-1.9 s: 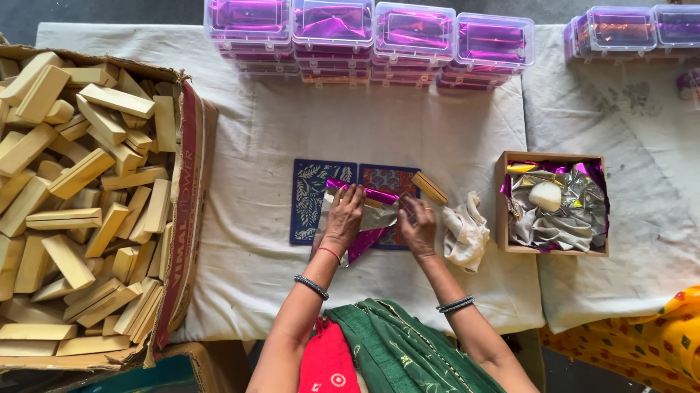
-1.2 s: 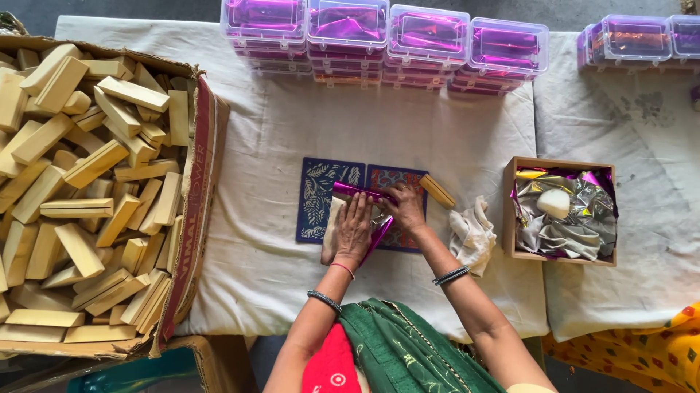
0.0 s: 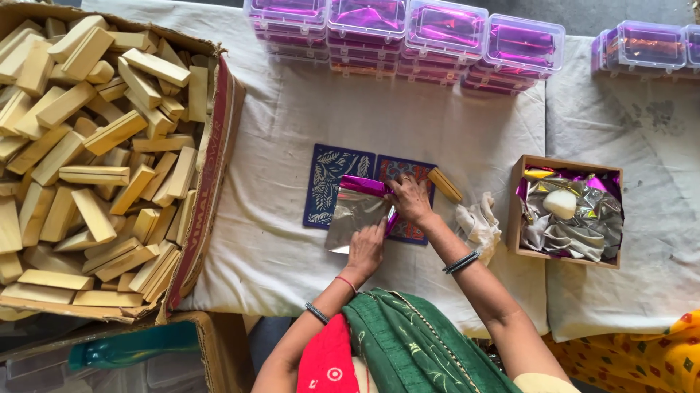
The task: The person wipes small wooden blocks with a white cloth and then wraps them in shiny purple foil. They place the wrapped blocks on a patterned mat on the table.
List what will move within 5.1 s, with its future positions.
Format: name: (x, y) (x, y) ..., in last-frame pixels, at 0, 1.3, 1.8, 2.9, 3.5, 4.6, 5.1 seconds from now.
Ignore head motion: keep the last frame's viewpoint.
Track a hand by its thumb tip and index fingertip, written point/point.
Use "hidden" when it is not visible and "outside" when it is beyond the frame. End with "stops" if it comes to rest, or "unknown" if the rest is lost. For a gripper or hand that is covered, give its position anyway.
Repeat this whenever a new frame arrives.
purple foil wrapped around a block: (362, 205) (360, 216) (360, 218) (365, 183) (366, 190) (361, 194) (361, 200)
left hand: (382, 246)/(384, 225) (380, 263)/(386, 257) (379, 262)/(385, 257) (391, 231)/(393, 224) (389, 241)/(391, 223) (389, 248)/(389, 223) (376, 256)/(382, 240)
right hand: (385, 198)/(386, 182) (386, 207)/(383, 197) (380, 216)/(381, 204) (385, 182)/(386, 165) (384, 200)/(380, 182) (384, 204)/(376, 188) (379, 213)/(369, 203)

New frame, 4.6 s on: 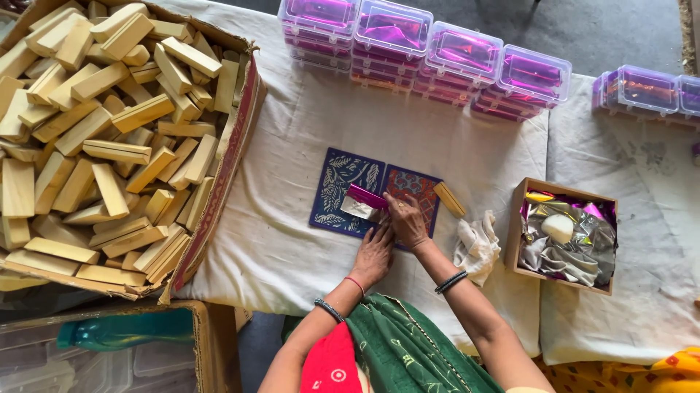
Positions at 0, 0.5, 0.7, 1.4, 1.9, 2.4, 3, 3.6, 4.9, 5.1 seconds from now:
purple foil wrapped around a block: (370, 201) (370, 206) (371, 210) (373, 218) (376, 222) (373, 195) (363, 162) (368, 154) stops
purple and silver foil sheet: (574, 233) (574, 233) (574, 233) (574, 233) (574, 233) (574, 233) (574, 233) (574, 233) (569, 219) (571, 218)
left hand: (392, 256)/(394, 231) (379, 262)/(386, 247) (368, 240)/(370, 230) (363, 217)/(363, 207) (358, 227)/(364, 212) (355, 200)/(358, 189) (347, 171)/(344, 147) (365, 230)/(362, 210) (360, 230)/(362, 209) (359, 230)/(361, 209)
right hand: (391, 212)/(385, 195) (386, 220)/(378, 209) (381, 220)/(377, 205) (382, 235)/(372, 221) (389, 235)/(394, 216) (387, 206)/(389, 190) (379, 174)/(384, 154) (481, 233)/(484, 226) (598, 215)/(605, 212) (606, 210)/(609, 209)

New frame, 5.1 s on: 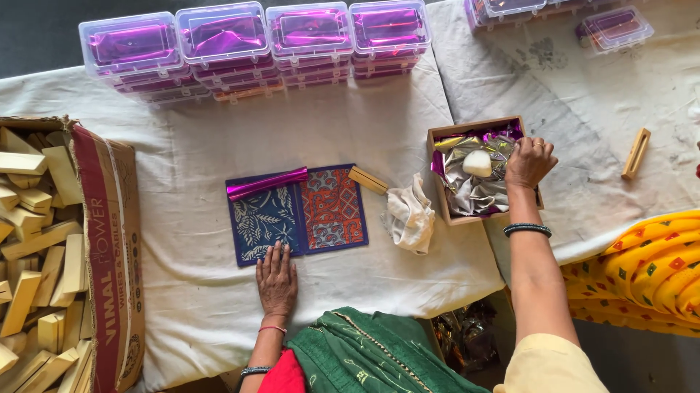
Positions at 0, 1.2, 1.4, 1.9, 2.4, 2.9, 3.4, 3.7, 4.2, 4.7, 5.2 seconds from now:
purple and silver foil sheet: (492, 160) (485, 161) (485, 161) (498, 168) (511, 150) (360, 245) (330, 265) (327, 264) (326, 245) (322, 237) (322, 237)
white rounded stone: (477, 164) (477, 164) (477, 164) (475, 177) (470, 188) (463, 201) stops
left hand: (293, 265)/(285, 244) (293, 265)/(286, 243) (293, 265)/(286, 244) (292, 265)/(285, 244) (293, 265)/(286, 244) (298, 242)/(291, 229) (320, 254)/(319, 259) (302, 255)/(304, 259) (286, 248)/(284, 247) (330, 261)/(330, 248) (330, 252)/(331, 242)
right hand: (517, 145)/(519, 143) (490, 163)/(490, 151) (493, 161)/(494, 157) (533, 131)/(537, 137) (557, 110)/(561, 115) (376, 197)/(376, 193) (338, 240)/(337, 236) (354, 239)/(351, 237) (351, 215)/(354, 217) (348, 203)/(357, 207) (340, 202)/(347, 202)

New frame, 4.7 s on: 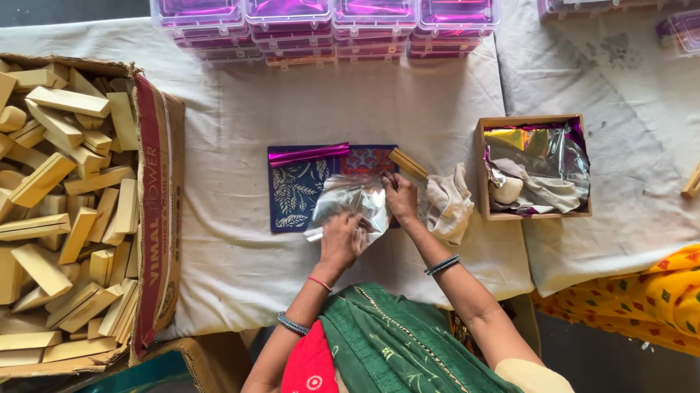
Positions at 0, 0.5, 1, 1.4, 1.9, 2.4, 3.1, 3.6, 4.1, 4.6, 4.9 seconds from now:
small grooved wooden block: (409, 165) (409, 165) (409, 165) (409, 165) (409, 165) (409, 165) (409, 165) (402, 159) (408, 163) (390, 182) (343, 225)
left hand: (359, 231)/(361, 218) (359, 223)/(360, 214) (378, 230)/(373, 193) (382, 224)/(376, 191) (377, 229)/(371, 191) (373, 215)/(373, 188) (371, 225)/(371, 189) (384, 236)/(375, 192) (386, 235)/(376, 191) (386, 236)/(375, 191) (381, 221)/(376, 192)
right hand: (383, 177)/(390, 183) (375, 174)/(382, 176) (373, 175)/(380, 174) (373, 175)/(380, 171) (383, 222)/(393, 203) (394, 220)/(396, 209) (370, 214)/(373, 196) (407, 169)/(413, 155) (410, 174)/(417, 161) (394, 196)/(397, 183) (350, 233)/(349, 217)

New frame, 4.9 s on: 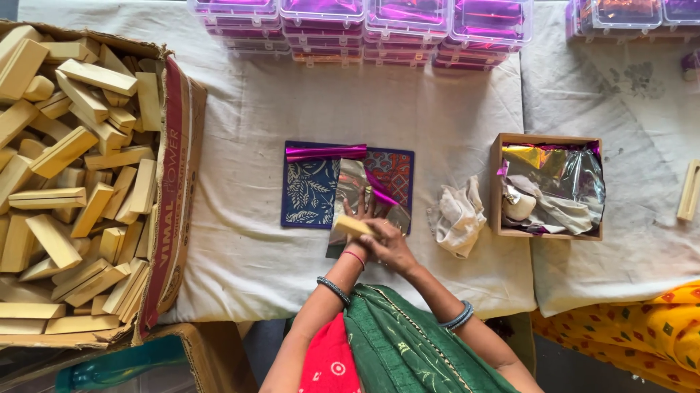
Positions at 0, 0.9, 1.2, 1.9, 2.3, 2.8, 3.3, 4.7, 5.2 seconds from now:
small grooved wooden block: (359, 228) (384, 183) (379, 189) (373, 185) (374, 188) (374, 190) (374, 190) (381, 193) (374, 193)
left hand: (391, 227)/(389, 197) (395, 244)/(390, 200) (393, 245)/(392, 209) (392, 246)/(391, 213) (394, 246)/(392, 211) (395, 246)/(394, 210) (395, 246)/(393, 210) (369, 196)/(377, 178) (382, 243)/(375, 220)
right hand: (364, 237)/(364, 220) (390, 193)/(391, 180) (385, 195)/(385, 182) (381, 194)/(379, 178) (387, 197)/(384, 182) (387, 188)/(392, 171) (397, 182)/(396, 173) (386, 204)/(391, 184) (380, 204)/(384, 189)

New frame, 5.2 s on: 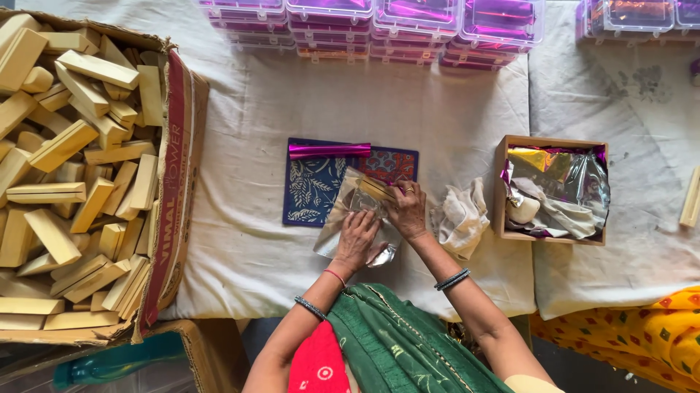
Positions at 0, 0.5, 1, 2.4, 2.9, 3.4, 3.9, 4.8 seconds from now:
purple and silver foil sheet: (359, 216) (360, 217) (361, 217) (373, 215) (377, 208) (383, 209) (379, 215) (370, 208)
left hand: (384, 241)/(378, 218) (382, 245)/(379, 219) (382, 243)/(380, 218) (368, 193)/(371, 192) (366, 193)/(377, 182) (371, 191)/(375, 183) (371, 195)/(375, 185) (396, 260)/(395, 227)
right hand: (383, 202)/(387, 188) (382, 206)/(387, 191) (392, 197)/(399, 179) (387, 207)/(390, 199) (395, 206)/(400, 192) (411, 193)/(414, 187) (393, 192)/(395, 183) (397, 189)/(397, 177)

